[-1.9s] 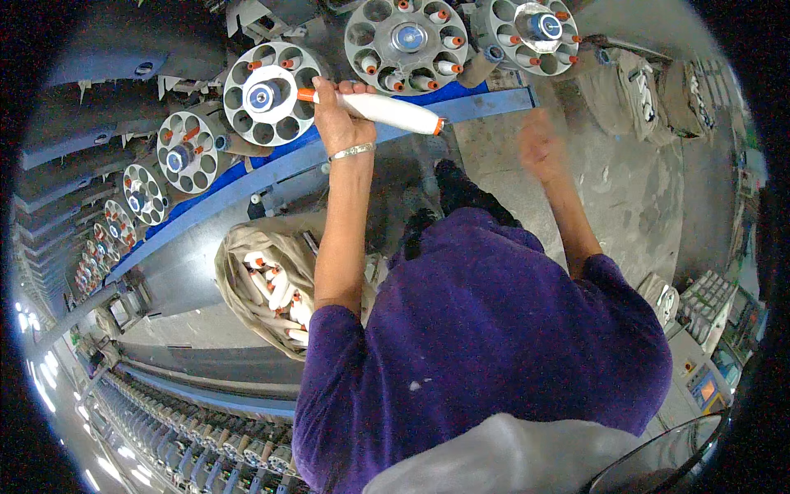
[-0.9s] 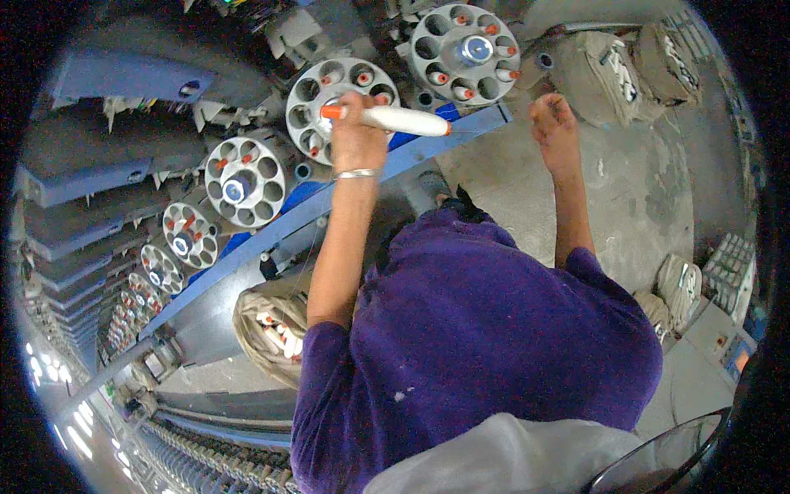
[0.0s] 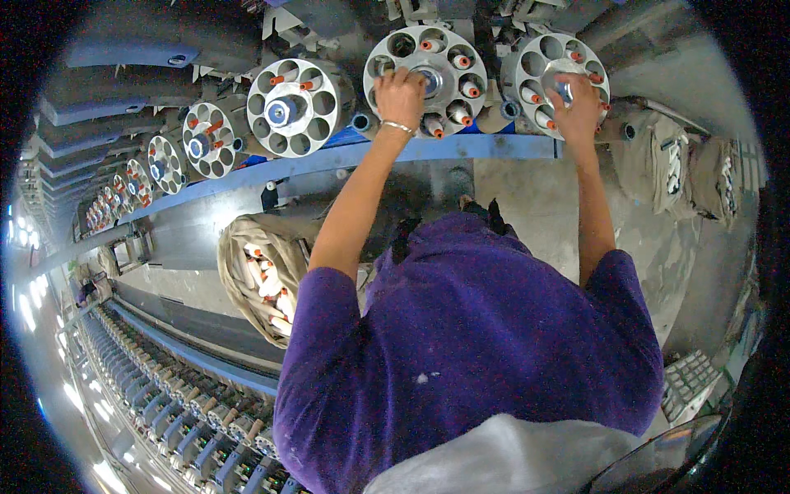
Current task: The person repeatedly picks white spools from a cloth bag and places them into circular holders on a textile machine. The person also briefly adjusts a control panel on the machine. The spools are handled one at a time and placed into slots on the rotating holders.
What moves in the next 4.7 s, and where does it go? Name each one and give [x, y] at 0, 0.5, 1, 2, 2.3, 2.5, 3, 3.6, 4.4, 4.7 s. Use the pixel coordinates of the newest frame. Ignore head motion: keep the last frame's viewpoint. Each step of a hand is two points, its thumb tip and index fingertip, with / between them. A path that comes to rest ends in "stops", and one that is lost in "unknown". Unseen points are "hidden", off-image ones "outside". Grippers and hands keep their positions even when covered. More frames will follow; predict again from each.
left hand: [424, 86]/[418, 79] [244, 187]/[243, 179] [295, 316]/[294, 319] [344, 193]/[347, 188] [357, 193]/[363, 180] [362, 191]/[367, 177] [386, 132]/[388, 103] [307, 137]/[316, 125] [361, 191]/[358, 187] [302, 220]/[276, 206]
right hand: [554, 89]/[562, 81] [383, 186]/[364, 173] [431, 121]/[425, 108] [408, 74]/[406, 73] [393, 74]/[389, 73] [490, 11]/[477, 0] [486, 225]/[485, 225] [433, 96]/[440, 114] [394, 191]/[392, 188] [362, 34]/[374, 39]

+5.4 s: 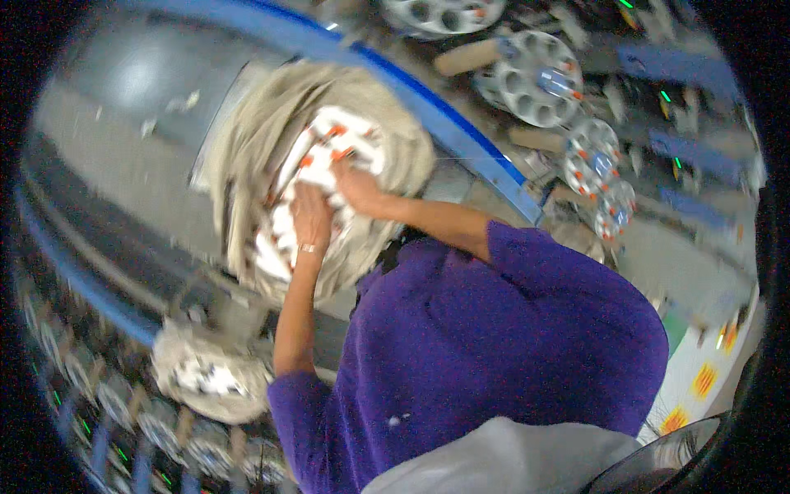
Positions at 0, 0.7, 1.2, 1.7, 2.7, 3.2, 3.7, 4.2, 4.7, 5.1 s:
white yarn spool with orange tip: [346, 151] [591, 153] hidden hidden hidden hidden hidden hidden hidden hidden
bunch of white yarn spools: hidden [295, 162] [275, 294] [313, 284] [321, 208] [252, 204] [219, 187] [223, 165] [331, 133] [456, 129]
pair of white yarn spools: hidden hidden hidden hidden [321, 140] [311, 51] [264, 80] [329, 84] [372, 101] [513, 165]
large beige cloth bag of spools: [318, 179] [318, 179] [318, 179] [301, 179] [246, 124] stops
left hand: [329, 206]/[316, 190] [303, 184]/[296, 168] [247, 245]/[246, 252] [316, 272]/[312, 273] [268, 194]/[285, 190] [226, 189]/[226, 191] [258, 168]/[262, 154] [212, 133]/[204, 152] [341, 83]/[345, 85] [480, 62]/[468, 72]
right hand: [338, 178]/[341, 174] [599, 156]/[589, 154] [516, 128]/[512, 115] [353, 233]/[349, 227] [345, 127]/[332, 123] [294, 73]/[305, 54] [255, 104]/[267, 78] [317, 110]/[321, 90] [358, 125]/[361, 108] [507, 172]/[492, 152]

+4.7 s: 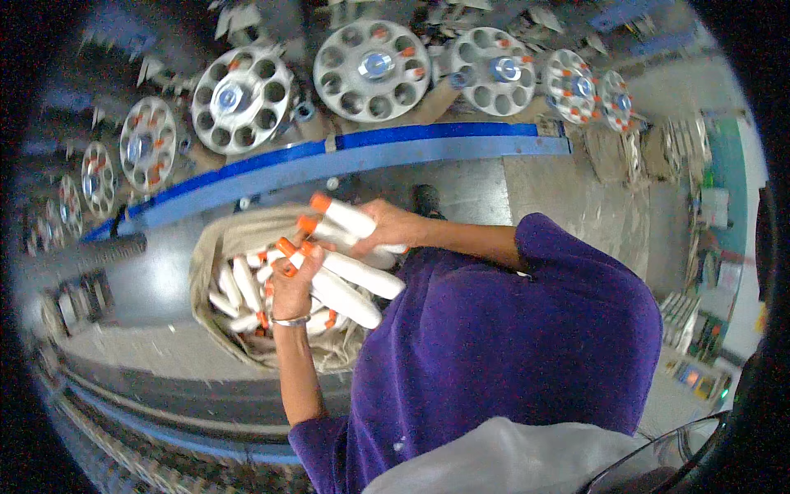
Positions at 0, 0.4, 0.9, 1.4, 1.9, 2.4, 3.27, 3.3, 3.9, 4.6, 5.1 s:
bunch of white yarn spools: [343, 282] [416, 208] [507, 108] [479, 82] [444, 94] [510, 77] [505, 56] [500, 58] [501, 70] [512, 74] [522, 72]
pair of white yarn spools: [349, 226] [485, 171] hidden hidden hidden hidden hidden hidden hidden hidden hidden
left hand: [319, 248]/[323, 239] [388, 146]/[388, 153] [486, 59]/[481, 59] [447, 49]/[443, 42] [412, 59]/[413, 49] [508, 57]/[501, 40] outside/[504, 15] outside/[497, 13] [484, 12]/[487, 25] [500, 30]/[497, 36] [516, 25]/[513, 28]
right hand: [355, 254]/[347, 234] [484, 187]/[463, 175] [567, 117]/[559, 118] [539, 107]/[533, 91] [593, 146]/[589, 138] [570, 138]/[564, 141] [554, 130]/[551, 133] [566, 132]/[564, 135] [579, 113]/[576, 110] [540, 144]/[539, 137] [529, 147]/[515, 149]

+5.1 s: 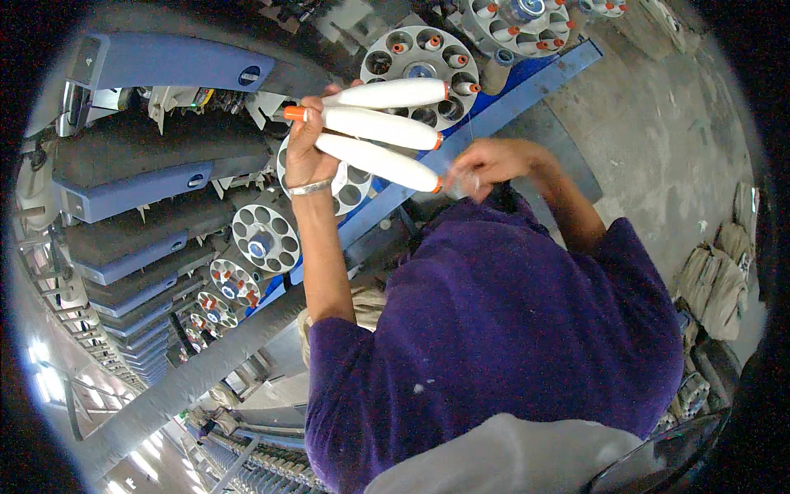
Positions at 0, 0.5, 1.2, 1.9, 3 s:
bunch of white yarn spools: [377, 130] [444, 114] [355, 135] [365, 119] [417, 114]
left hand: [316, 111]/[322, 110] [442, 125]/[449, 115] [282, 118]/[282, 101] [327, 95]/[321, 87] [405, 43]/[407, 45]
right hand: [466, 170]/[460, 175] [472, 105]/[470, 116] [478, 146]/[480, 143] [499, 125]/[489, 126] [641, 122]/[636, 130]

